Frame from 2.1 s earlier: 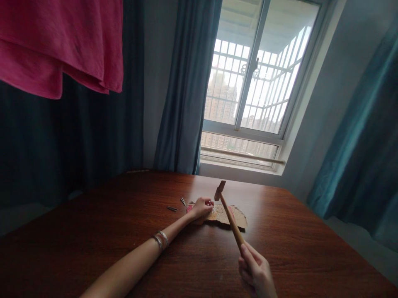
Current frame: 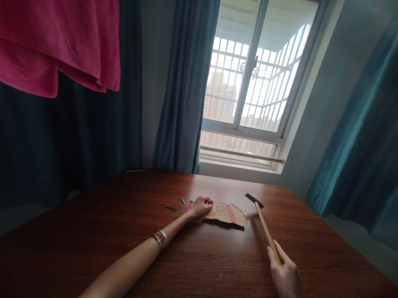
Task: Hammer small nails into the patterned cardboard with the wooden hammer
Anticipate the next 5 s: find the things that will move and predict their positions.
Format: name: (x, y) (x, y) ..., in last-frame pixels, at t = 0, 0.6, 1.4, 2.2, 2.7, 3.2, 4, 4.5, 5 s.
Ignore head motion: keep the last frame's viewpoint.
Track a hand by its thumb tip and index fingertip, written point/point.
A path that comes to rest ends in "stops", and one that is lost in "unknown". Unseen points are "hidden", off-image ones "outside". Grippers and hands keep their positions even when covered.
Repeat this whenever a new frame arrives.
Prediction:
wooden-handled hammer: (265, 227) (261, 229) (257, 232) (260, 234) (260, 234) (260, 231) stops
small metal nail: (183, 199) (183, 199) (183, 199) (184, 202) (186, 200) (193, 187) (214, 196) (220, 195) (216, 204)
left hand: (211, 206)/(212, 206) (211, 205)/(212, 205) (211, 209)/(213, 195) (181, 202)/(183, 201) (182, 201)/(185, 201) (192, 190)/(193, 190) (213, 199)/(213, 201) (207, 193)/(211, 190) (211, 206)/(214, 197)
right hand: (270, 248)/(274, 244) (269, 249)/(272, 245) (269, 252)/(269, 248) (269, 257)/(272, 257) (267, 254)/(271, 251) (251, 228)/(249, 220) (218, 200)/(213, 198) (221, 197)/(219, 197) (218, 204)/(215, 202)

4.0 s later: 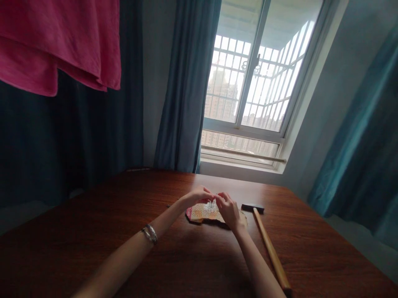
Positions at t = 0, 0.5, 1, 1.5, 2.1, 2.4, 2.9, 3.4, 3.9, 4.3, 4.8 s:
wooden-handled hammer: (267, 240) (267, 240) (267, 240) (267, 240) (267, 240) (267, 240) (262, 237) (264, 235) (234, 219) (226, 219) (225, 220)
small metal nail: (215, 196) (221, 195) (216, 204) stops
left hand: (214, 199)/(214, 201) (208, 193)/(212, 190) (212, 206)/(215, 197) (215, 205)/(215, 202) (217, 204)/(217, 203) stops
right hand: (219, 201)/(214, 198) (222, 197)/(220, 197) (219, 204)/(216, 203) (218, 205)/(215, 204) (218, 206)/(215, 205) (249, 215)/(249, 208) (267, 250)/(270, 255) (266, 243)/(270, 253) (244, 244)/(248, 251) (239, 230)/(234, 243) (237, 230)/(230, 243)

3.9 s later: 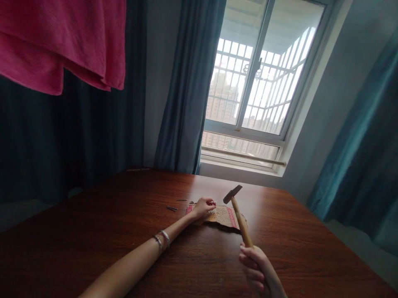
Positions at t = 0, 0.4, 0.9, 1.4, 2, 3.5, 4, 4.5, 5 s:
wooden-handled hammer: (241, 223) (233, 223) (230, 225) (231, 225) (233, 226) (238, 226) (262, 230) (261, 232) (260, 234)
right hand: (245, 247)/(249, 254) (240, 233)/(235, 246) (238, 233)/(231, 245) (238, 233)/(231, 246) (238, 231)/(232, 244) (245, 233)/(239, 244) (265, 245)/(265, 256) (265, 248)/(264, 257) (264, 249)/(265, 259)

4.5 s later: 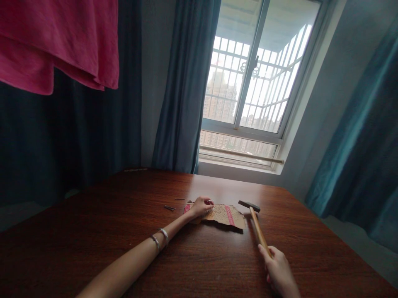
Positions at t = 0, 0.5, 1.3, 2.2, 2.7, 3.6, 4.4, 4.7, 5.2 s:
small metal nail: (180, 199) (180, 199) (180, 199) (179, 199) (179, 199) (208, 187) (221, 196) (224, 195) (218, 202)
left hand: (213, 206)/(214, 206) (216, 206)/(215, 200) (187, 180)/(186, 183) (183, 196)/(180, 197) (178, 202)/(176, 202) (207, 191)/(205, 193) (220, 200)/(219, 204) (214, 193)/(214, 192) (207, 206)/(213, 197)
right hand: (262, 244)/(261, 254) (261, 245)/(262, 256) (259, 239)/(264, 231) (229, 206)/(228, 205) (228, 206)/(228, 205) (222, 200)/(219, 200) (222, 199)/(220, 199) (225, 198)/(223, 200) (219, 202)/(218, 203)

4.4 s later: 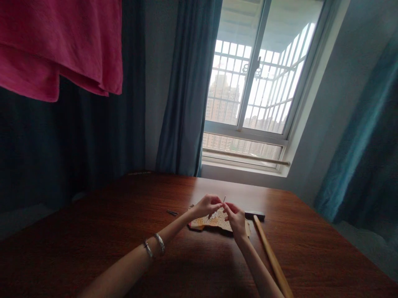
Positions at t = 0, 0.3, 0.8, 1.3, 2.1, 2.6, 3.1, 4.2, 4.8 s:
wooden-handled hammer: (266, 245) (266, 245) (266, 245) (266, 245) (266, 245) (266, 245) (266, 245) (248, 226) (237, 226)
small metal nail: (224, 201) (228, 200) (221, 207) (219, 209) stops
left hand: (224, 206)/(222, 209) (217, 197)/(217, 197) (210, 211)/(217, 201) (212, 212)/(218, 204) (219, 210)/(220, 207) (221, 209)/(220, 208) stops
right hand: (226, 205)/(223, 204) (229, 203)/(227, 205) (223, 207)/(222, 208) (221, 210)/(218, 211) (221, 210)/(218, 212) (221, 211)/(218, 211) (266, 238)/(267, 232) (256, 237)/(251, 242) (242, 232)/(241, 242)

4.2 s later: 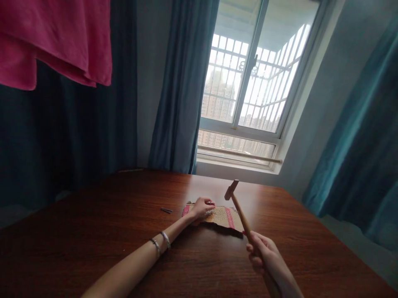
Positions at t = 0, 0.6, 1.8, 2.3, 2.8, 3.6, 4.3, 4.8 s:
wooden-handled hammer: (244, 222) (233, 223) (231, 223) (231, 221) (229, 224) (249, 225) (250, 230) (251, 231)
left hand: (215, 207)/(214, 207) (216, 207)/(215, 207) (215, 209)/(215, 208) (215, 209)/(215, 208) (215, 209)/(215, 208) (215, 209)/(214, 209) (214, 198)/(213, 196) (200, 188)/(196, 190)
right hand: (250, 232)/(246, 237) (237, 228)/(236, 238) (236, 228)/(235, 238) (235, 226)/(235, 236) (234, 228)/(234, 239) (247, 231)/(246, 234) (252, 238)/(252, 233) (254, 241)/(254, 237)

